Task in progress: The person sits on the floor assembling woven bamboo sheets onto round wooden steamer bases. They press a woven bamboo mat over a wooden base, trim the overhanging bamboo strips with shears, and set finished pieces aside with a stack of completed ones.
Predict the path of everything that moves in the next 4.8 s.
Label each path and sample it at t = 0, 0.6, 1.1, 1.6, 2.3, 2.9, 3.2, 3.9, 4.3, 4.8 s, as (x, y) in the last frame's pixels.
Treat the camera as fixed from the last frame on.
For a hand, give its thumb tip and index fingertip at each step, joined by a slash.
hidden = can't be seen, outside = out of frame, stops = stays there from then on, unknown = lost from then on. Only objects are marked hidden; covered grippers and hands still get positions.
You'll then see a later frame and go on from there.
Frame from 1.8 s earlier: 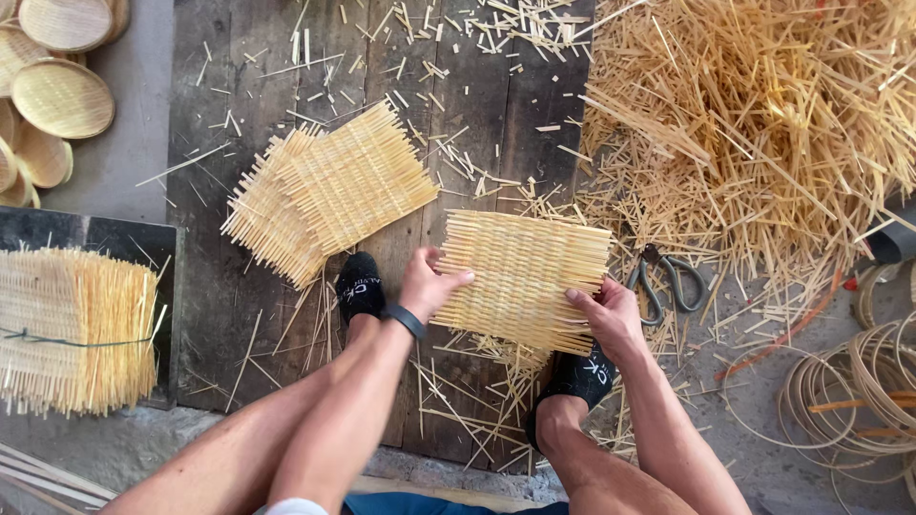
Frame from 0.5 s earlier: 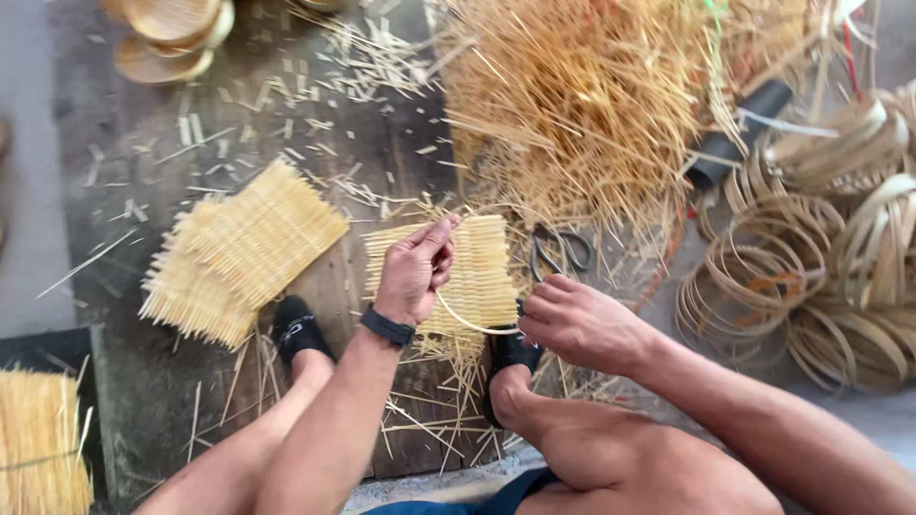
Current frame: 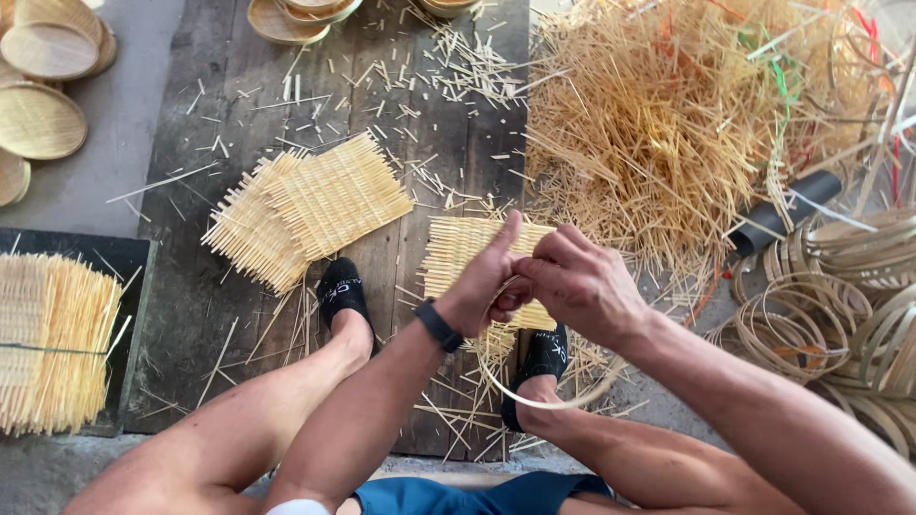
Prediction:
thin bamboo hoop: (548, 346) (502, 207) (499, 286) (490, 288) stops
left hand: (500, 214)/(524, 272) (421, 186)/(445, 200) (467, 216)/(451, 245) (464, 221)/(453, 249) (444, 220)/(458, 245) (446, 270)/(449, 247) (442, 274)/(438, 264) (440, 273)/(434, 264) (445, 269)/(439, 264) (471, 241)/(467, 239)
right hand: (532, 283)/(522, 273) (589, 205)/(551, 217) (544, 227)/(547, 266) (540, 234)/(536, 267) (549, 233)/(531, 251) (528, 277)/(534, 274) (527, 282)/(532, 276) (523, 278)/(532, 274) (527, 278)/(534, 275) (491, 313)/(505, 257)

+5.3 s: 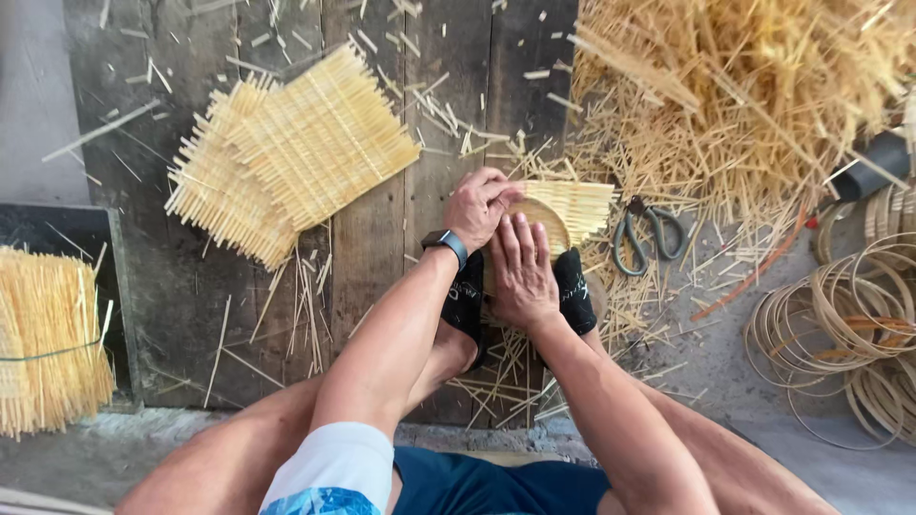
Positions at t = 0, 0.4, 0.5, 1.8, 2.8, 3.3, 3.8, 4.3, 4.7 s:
woven bamboo mat: (532, 236) (514, 254) (515, 254) (508, 250) (516, 231) (526, 229) (517, 228) (509, 232) (511, 234)
dark metal shears: (643, 227) (643, 227) (643, 227) (643, 227) (635, 218) (631, 260) (577, 236) (581, 233) (574, 228)
left hand: (519, 196)/(517, 188) (513, 192)/(507, 196) (513, 195)/(504, 201) (469, 208)/(463, 214) (479, 276)/(482, 267) (520, 265)/(521, 205) (533, 251)/(492, 193) (509, 264)/(510, 197) (508, 270)/(507, 199)
right hand: (498, 284)/(495, 226) (525, 194)/(528, 194) (524, 196)/(529, 200) (471, 196)/(484, 195) (627, 244)/(646, 225) (609, 289)/(621, 285) (587, 254)/(613, 239) (598, 240)/(615, 230) (588, 240)/(608, 224)

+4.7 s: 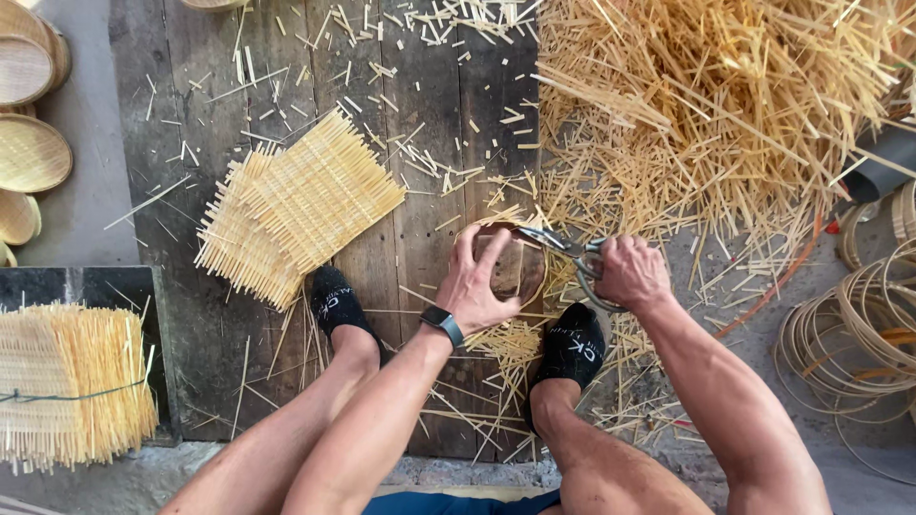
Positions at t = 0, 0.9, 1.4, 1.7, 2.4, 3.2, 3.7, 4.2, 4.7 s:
dark metal shears: (577, 255) (591, 263) (613, 254) (586, 256) (590, 261) (586, 256) stops
left hand: (506, 301)/(497, 232) (513, 297)/(504, 231) (490, 301)/(508, 248) (493, 312)/(519, 256) (503, 306)/(485, 235) (521, 298)/(488, 230) (513, 296)/(490, 230) (498, 301)/(507, 237) (476, 301)/(523, 258)
right hand: (592, 265)/(612, 247) (608, 271)/(628, 259) (620, 268)/(652, 251) (603, 267)/(616, 253) (610, 258)/(625, 252) (600, 255)/(622, 245) (604, 263)/(624, 235) (594, 264)/(623, 243) (599, 263)/(630, 247)

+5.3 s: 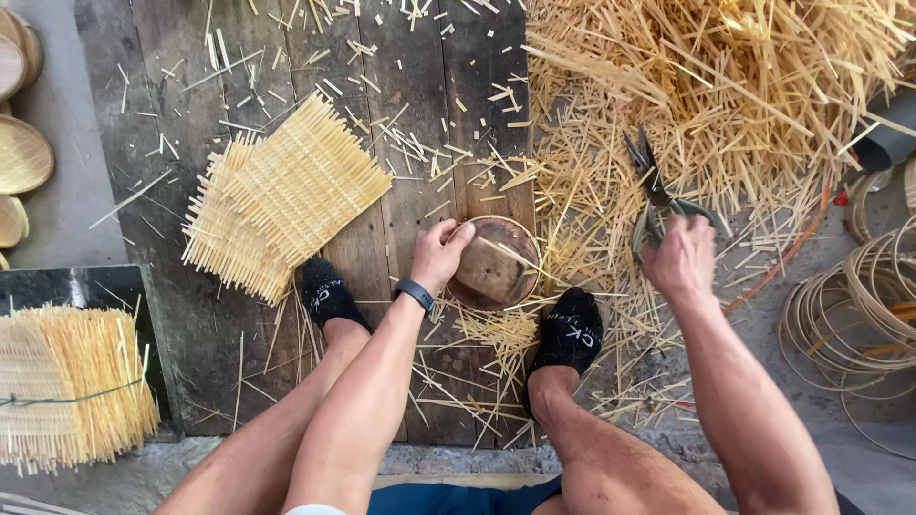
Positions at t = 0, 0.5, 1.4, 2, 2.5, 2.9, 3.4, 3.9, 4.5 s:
woven bamboo mat: (492, 262) (512, 265) (521, 286) (522, 278) (522, 279) (517, 272) (519, 274) (479, 261) (456, 256)
thin bamboo hoop: (492, 262) (512, 265) (521, 286) (522, 278) (522, 279) (517, 272) (519, 274) (482, 260) (456, 256)
round wooden mold with block handle: (492, 262) (509, 294) hidden hidden hidden hidden hidden (497, 257) (560, 254)
left hand: (472, 230)/(461, 224) (499, 273)/(500, 250) (481, 231)/(498, 242) (471, 225)/(481, 242) (491, 222)/(492, 246) (501, 227)/(489, 224) (523, 254)/(500, 223) (448, 239)/(462, 220) (399, 234)/(424, 237)
right hand: (634, 244)/(664, 214) (521, 273)/(525, 246) (560, 244)/(550, 242) (552, 212)/(546, 238) (531, 211)/(541, 233) (522, 260)/(546, 231) (520, 269)/(547, 241) (501, 282)/(543, 238) (591, 258)/(585, 233)

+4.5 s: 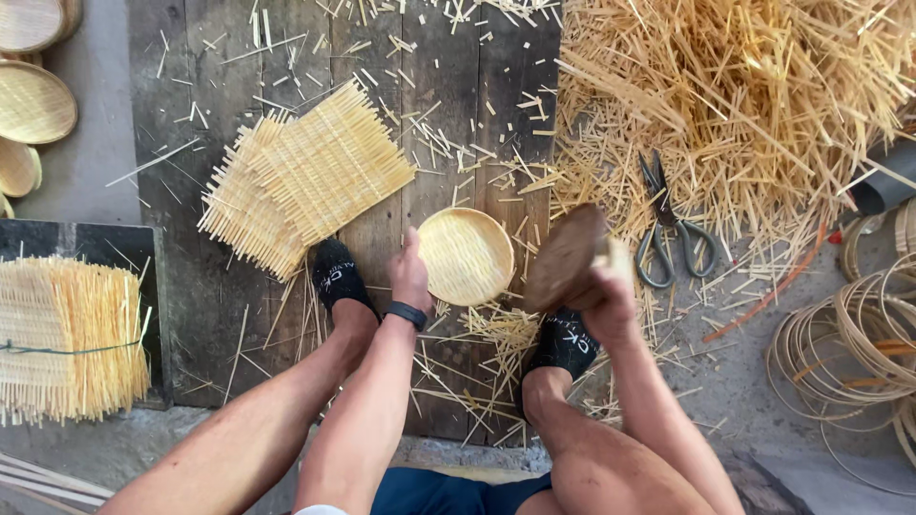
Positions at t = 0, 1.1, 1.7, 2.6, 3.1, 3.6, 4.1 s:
round wooden mold with block handle: (570, 260) (567, 289) (494, 248) (487, 289) hidden hidden hidden
woven bamboo mat: (332, 162) (332, 162) (332, 162) (466, 224) (494, 253) (484, 248) (486, 248)
bunch of thin bamboo hoops: (852, 351) (852, 351) (852, 351) (852, 351) (852, 351) (852, 351) (901, 339)
left hand: (411, 228)/(435, 234) (420, 95)/(427, 111) (460, 216)/(453, 209) (456, 268)/(464, 265) (441, 252)/(437, 243) (423, 250)/(409, 232) (336, 225)/(307, 208)
right hand: (598, 268)/(594, 244) (588, 293)/(576, 273) (558, 257)/(535, 267) (602, 241)/(565, 242) (541, 256)/(544, 243) (653, 257)/(676, 251) (760, 342)/(809, 324)

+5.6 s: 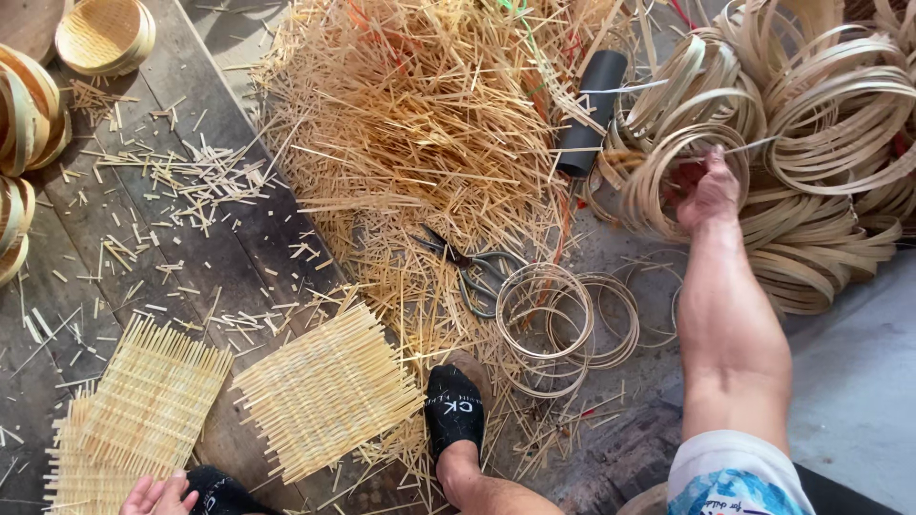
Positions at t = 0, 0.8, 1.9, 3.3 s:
bundle of wide bamboo hoops with white strap: (687, 136) (663, 258) (743, 264) (680, 246)
left hand: (183, 457)/(138, 465) (209, 418)/(193, 415) (197, 406)/(187, 401) (176, 395)/(167, 389)
right hand: (716, 147)/(702, 147) (683, 326)/(663, 341) outside (904, 335)/outside

